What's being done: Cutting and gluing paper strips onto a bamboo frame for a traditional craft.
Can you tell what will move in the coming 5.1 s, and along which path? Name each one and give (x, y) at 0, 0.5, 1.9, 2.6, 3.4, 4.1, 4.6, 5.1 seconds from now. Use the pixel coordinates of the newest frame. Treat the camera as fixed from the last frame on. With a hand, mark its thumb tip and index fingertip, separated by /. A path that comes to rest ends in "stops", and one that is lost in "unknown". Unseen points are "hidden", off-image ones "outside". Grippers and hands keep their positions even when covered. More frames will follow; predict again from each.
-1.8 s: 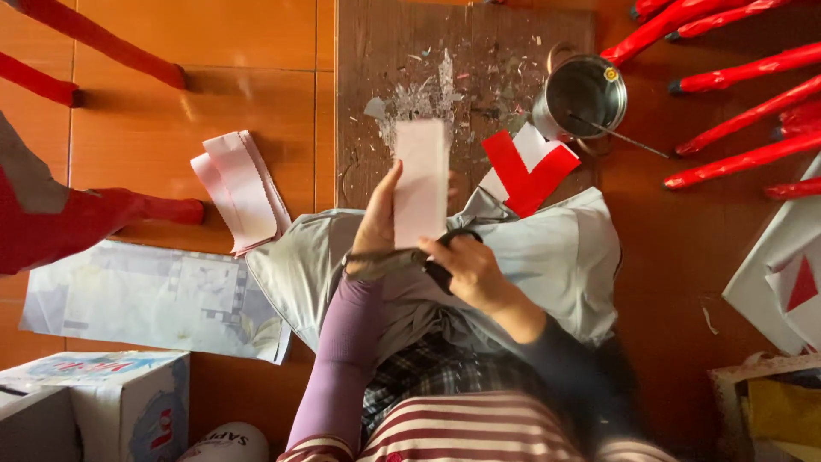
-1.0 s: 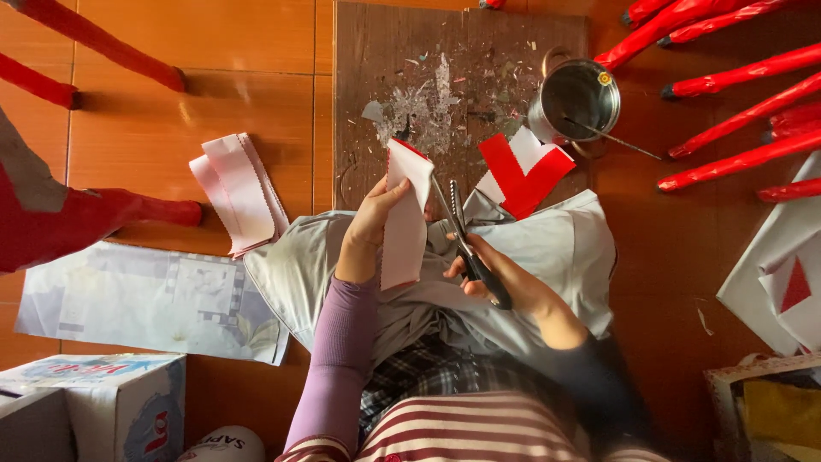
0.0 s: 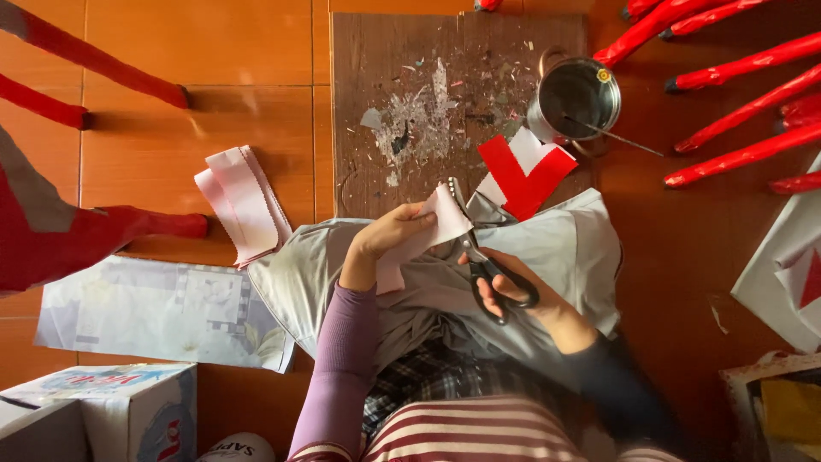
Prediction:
black-handled pinking shears: (478, 259) (566, 239) hidden (619, 343) stops
stack of red-and-white paper strips: (423, 231) (416, 229) (458, 208) (460, 200) stops
thin glue applicator stick: (613, 136) (613, 136) (613, 136) (549, 140) (401, 148) (397, 143) (394, 141) (411, 150)
left hand: (434, 218)/(444, 222) (417, 212)/(426, 207) (431, 225)/(428, 218) (405, 211)/(402, 212) (401, 209)/(414, 213) (405, 218)/(415, 218) (403, 219)/(412, 217) (407, 220)/(419, 218)
right hand: (501, 283)/(461, 264) (562, 246)/(565, 225) (548, 152)/(567, 120) (537, 184)/(526, 186) (439, 199)/(427, 177) (477, 277)/(473, 263) (425, 186)/(413, 165) (435, 193)/(423, 170)

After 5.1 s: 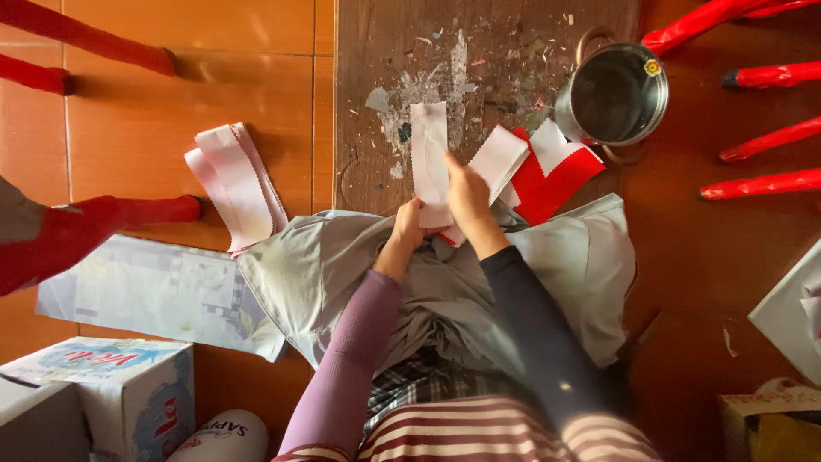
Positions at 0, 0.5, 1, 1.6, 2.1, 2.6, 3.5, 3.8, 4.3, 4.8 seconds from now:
red paper strip with white back: (430, 160) (433, 166) (441, 177) (501, 192) (494, 202) (477, 195) (323, 192) (188, 77) (217, 73) (209, 67)
thin glue applicator stick: (437, 139) (590, 124) (591, 141) stops
bamboo horse frame partly covered in red paper: (39, 231) (39, 231) (39, 231) outside (103, 117) (178, 148) (31, 251) (31, 251) (103, 148) (129, 128)
left hand: (423, 200)/(436, 197) (425, 203)/(437, 203) (421, 200)/(430, 204) (150, 215)/(107, 206) (227, 118)/(195, 119) (306, 200)/(293, 192) (177, 273)/(161, 264) outside (51, 117)/(36, 82) (71, 123)/(79, 91)
right hand: (457, 178)/(447, 151) (580, 144)/(573, 141) (449, 213)/(443, 202) (506, 217)/(508, 206) (509, 218)/(511, 206) (486, 215)/(485, 206) (354, 232)/(337, 209) (254, 96)/(236, 85) (234, 96)/(231, 99) (226, 88)/(227, 76)

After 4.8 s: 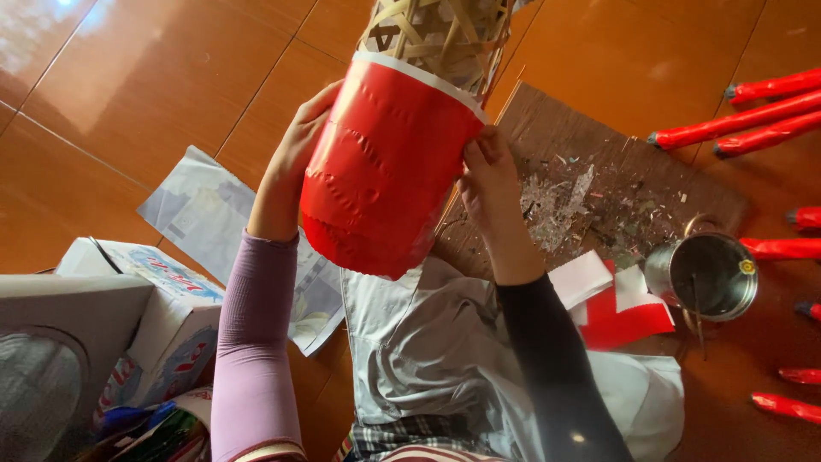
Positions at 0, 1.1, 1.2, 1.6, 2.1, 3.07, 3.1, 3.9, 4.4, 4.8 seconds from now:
red paper strip with white back: (413, 96) hidden hidden (426, 72) stops
red paper strip with white back: hidden hidden hidden hidden (569, 292) (540, 254) (539, 254) (537, 251) (535, 253) (547, 255)
thin glue applicator stick: (698, 317) (698, 317) (698, 317) (719, 321) (684, 306) (568, 271) (561, 279) (569, 260) (573, 247) (571, 244)
left hand: (346, 103)/(363, 83) (409, 221)/(416, 192) (522, 285)/(527, 259) (531, 303)/(524, 282) (532, 289)/(529, 285) (522, 273)/(528, 280) (519, 274)/(525, 280) (514, 275)/(521, 280) (511, 281)/(512, 287) (514, 290)/(520, 286)
right hand: (471, 140)/(474, 130) (526, 262)/(540, 243) (540, 275)/(547, 258) (710, 343)/(714, 334) (668, 342)/(671, 331) (582, 315)/(582, 297) (578, 325)/(577, 307) (580, 313)/(583, 285) (578, 294)/(585, 270) (579, 293)/(584, 269)

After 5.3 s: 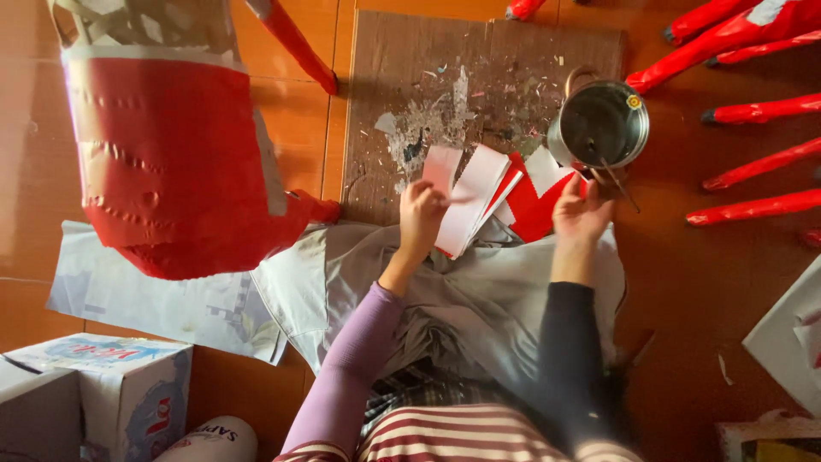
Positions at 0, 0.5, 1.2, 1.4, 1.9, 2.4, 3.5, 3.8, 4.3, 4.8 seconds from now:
red paper strip with white back: (440, 173) (419, 156) (199, 50) (204, 42) (204, 34) (186, 25) outside outside hidden hidden
thin glue applicator stick: (614, 177) (614, 177) (614, 177) (614, 177) (614, 177) (614, 177) (614, 177) (614, 177) (614, 177) (585, 117)
bamboo horse frame partly covered in red paper: (169, 135) (169, 135) (169, 135) (163, 116) (156, 104) (113, 85) (164, 111) stops
left hand: (446, 202)/(439, 197) (383, 186)/(371, 175) outside/(36, 107) (46, 85)/(65, 92) (83, 77)/(73, 37) (19, 57)/(34, 12) (353, 179)/(362, 169) (421, 184)/(424, 182) (427, 183)/(434, 182) (426, 193)/(431, 186)
right hand: (610, 187)/(591, 176) (436, 158)/(436, 158) (262, 60)/(256, 62) (248, 57)/(247, 66) (236, 58)/(239, 73) (218, 48)/(218, 1) (432, 202)/(438, 193) (438, 204)/(445, 193) (463, 192)/(465, 166) (603, 159)/(601, 144)

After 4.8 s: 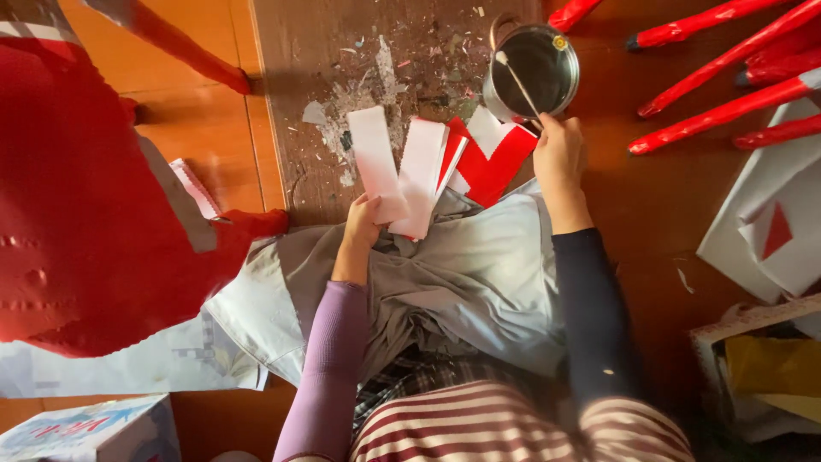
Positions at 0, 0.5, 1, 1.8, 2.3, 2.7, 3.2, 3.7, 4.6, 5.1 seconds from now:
red paper strip with white back: (376, 163) (377, 168) (374, 163) (370, 161) (364, 160) (364, 159) (354, 152) (324, 196) outside outside
thin glue applicator stick: (521, 87) (391, 148) (397, 192) (359, 130) (378, 166) (431, 154) (507, 136) stops
bamboo horse frame partly covered in red paper: (83, 180) (83, 180) (83, 180) (83, 180) (83, 180) (83, 180) (83, 180) (83, 180) (83, 180) (59, 167)
left hand: (380, 197)/(384, 189) (378, 198)/(384, 190) (378, 199)/(386, 196) (371, 196)/(384, 193) (365, 199)/(363, 192) (365, 215)/(369, 200) (361, 179)/(350, 174) (263, 265)/(232, 255) outside outside
right hand: (547, 128)/(542, 113) (430, 164)/(419, 153) (436, 212)/(425, 201) (396, 168)/(383, 149) (421, 188)/(405, 171) (441, 131)/(438, 112) (468, 154)/(456, 150) (348, 152)/(336, 144) (105, 16)/(69, 21) (91, 46)/(86, 65)

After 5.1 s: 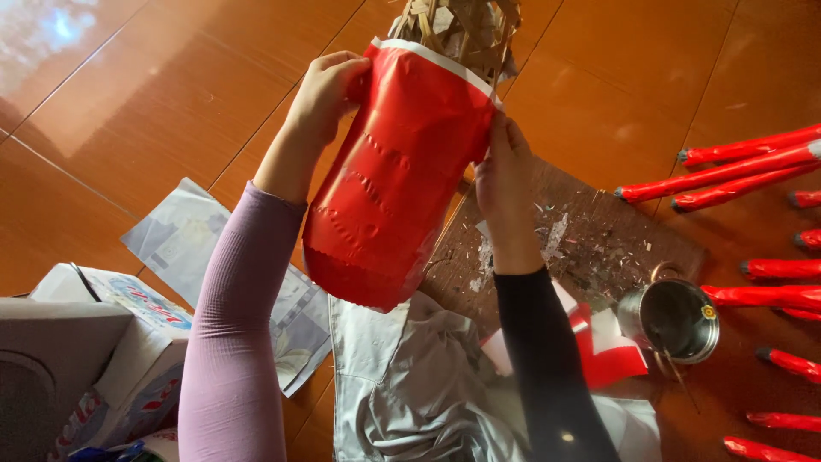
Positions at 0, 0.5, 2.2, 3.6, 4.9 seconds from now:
red paper strip with white back: (431, 80) (441, 79) (500, 263) hidden hidden
bamboo horse frame partly covered in red paper: (404, 148) (415, 148) (502, 278) (673, 187) (707, 165)
left hand: (365, 59)/(374, 67) (382, 52)/(386, 68) (444, 194)/(498, 190) (534, 239)/(550, 206) (532, 248)/(528, 228)
right hand: (503, 117)/(483, 119) (507, 119)/(466, 104) (574, 304)/(586, 242) outside outside

